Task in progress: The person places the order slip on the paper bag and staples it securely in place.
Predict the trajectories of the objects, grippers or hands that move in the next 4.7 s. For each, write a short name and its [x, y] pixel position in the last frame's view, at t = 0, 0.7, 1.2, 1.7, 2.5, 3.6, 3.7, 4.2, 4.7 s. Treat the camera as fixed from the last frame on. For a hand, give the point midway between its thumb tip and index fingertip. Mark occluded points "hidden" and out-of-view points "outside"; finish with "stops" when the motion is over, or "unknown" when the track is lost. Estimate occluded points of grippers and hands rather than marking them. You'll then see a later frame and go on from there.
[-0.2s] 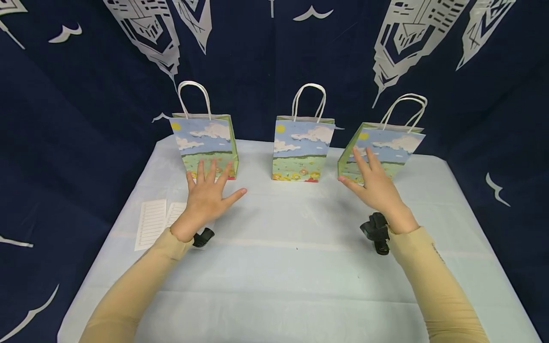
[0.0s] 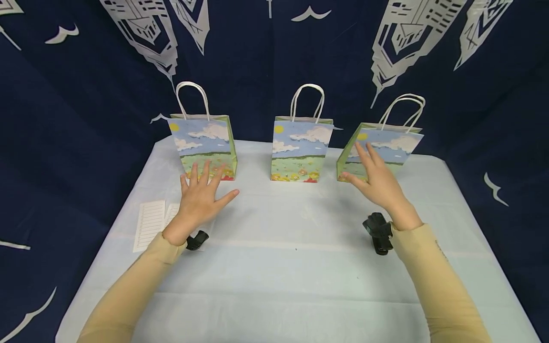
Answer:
paper bag with landscape print: [382, 153] [382, 153] [382, 153] [382, 153] [382, 153] [377, 155] [378, 155] [377, 160] [368, 163]
white lined order slip: [200, 221] [200, 221] [200, 221] [200, 221] [200, 221] [204, 220] [206, 221] [224, 213] [243, 196]
left hand: [237, 177] [216, 180] [208, 184] [202, 189] [204, 200] [207, 199] [209, 199] [220, 192] [233, 186]
right hand: [355, 158] [376, 149] [391, 150] [399, 158] [411, 159] [413, 141] [414, 143] [416, 144] [410, 146]

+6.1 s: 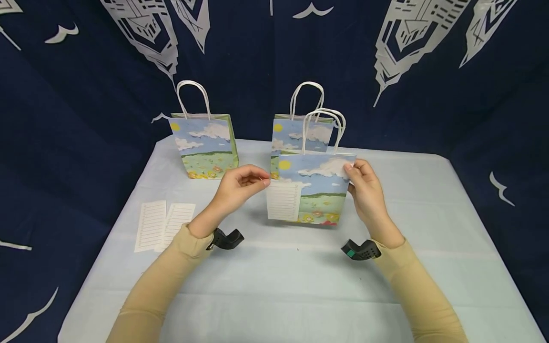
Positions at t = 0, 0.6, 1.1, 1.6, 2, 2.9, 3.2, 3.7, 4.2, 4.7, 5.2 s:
paper bag with landscape print: [314, 189] [300, 199] [293, 204] stops
left hand: [274, 181] [276, 175] [279, 176] [282, 178] [285, 181] [284, 170] [288, 177] [285, 192] [275, 193] stops
right hand: [352, 165] [337, 176] [329, 182] [320, 187] [316, 186] [317, 186] [317, 186] [317, 187] [322, 189] [351, 190] [376, 200]

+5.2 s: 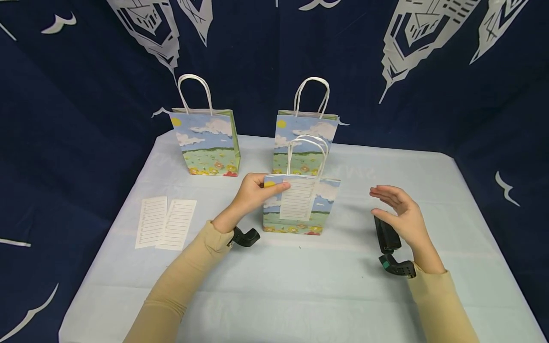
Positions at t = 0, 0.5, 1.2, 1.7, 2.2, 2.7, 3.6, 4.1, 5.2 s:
black stapler: [387, 232] [387, 232] [388, 231] [389, 233] [391, 233] [387, 231] [376, 213] [380, 208] [345, 185]
right hand: [381, 200] [393, 210] [387, 215] [388, 218] [389, 219] [384, 212] [370, 192] [368, 177] [335, 152]

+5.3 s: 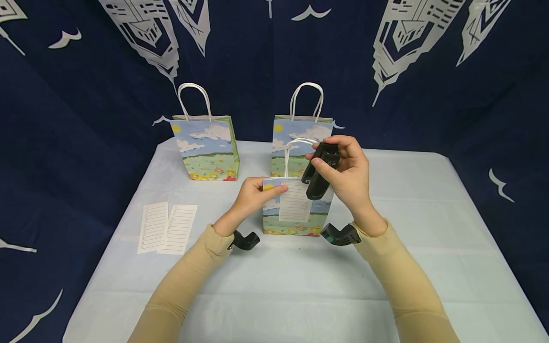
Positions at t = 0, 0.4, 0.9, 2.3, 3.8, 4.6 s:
black stapler: [321, 171] [313, 167] [306, 168] stops
left hand: [278, 195] [277, 195] [279, 195] [298, 185] [302, 187] [303, 188]
right hand: [323, 151] [316, 149] [306, 151] [304, 150] [307, 184] [308, 186]

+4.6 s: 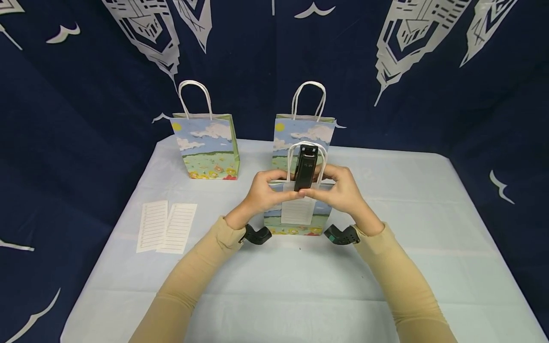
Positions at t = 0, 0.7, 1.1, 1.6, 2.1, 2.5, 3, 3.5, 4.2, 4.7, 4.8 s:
paper bag with landscape print: [298, 207] [299, 208] [300, 208] [299, 209] [299, 208] [300, 208] [299, 206] [309, 197] [348, 177] [369, 165] [374, 163]
white lined order slip: [298, 204] [299, 205] [299, 205] [300, 206] [300, 205] [300, 204] [299, 202] [314, 190] [353, 168] [370, 158] [374, 156]
black stapler: [305, 169] [307, 172] [308, 172] [310, 174] [311, 175] [315, 174] [323, 172] [357, 178] [369, 208] [368, 229] [370, 231]
left hand: [304, 188] [305, 190] [306, 189] [306, 190] [306, 189] [302, 186] [285, 183] [302, 169] [341, 144] [358, 134] [361, 134]
right hand: [310, 186] [311, 188] [317, 169] [323, 161] [325, 166] [326, 166] [339, 161] [378, 160] [383, 187] [374, 207] [375, 209]

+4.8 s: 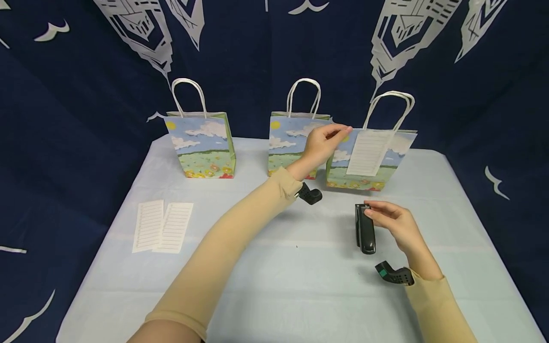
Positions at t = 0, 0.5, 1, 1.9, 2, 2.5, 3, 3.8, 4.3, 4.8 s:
black stapler: [365, 229] [372, 236] [377, 239] stops
left hand: [356, 131] [361, 132] [362, 131] [358, 125] [358, 125] [353, 127] [329, 136] [277, 162] [223, 188] [186, 209]
right hand: [371, 206] [378, 216] [383, 221] [377, 220] [377, 220] [379, 210] [370, 182] [352, 152] [339, 146] [334, 144]

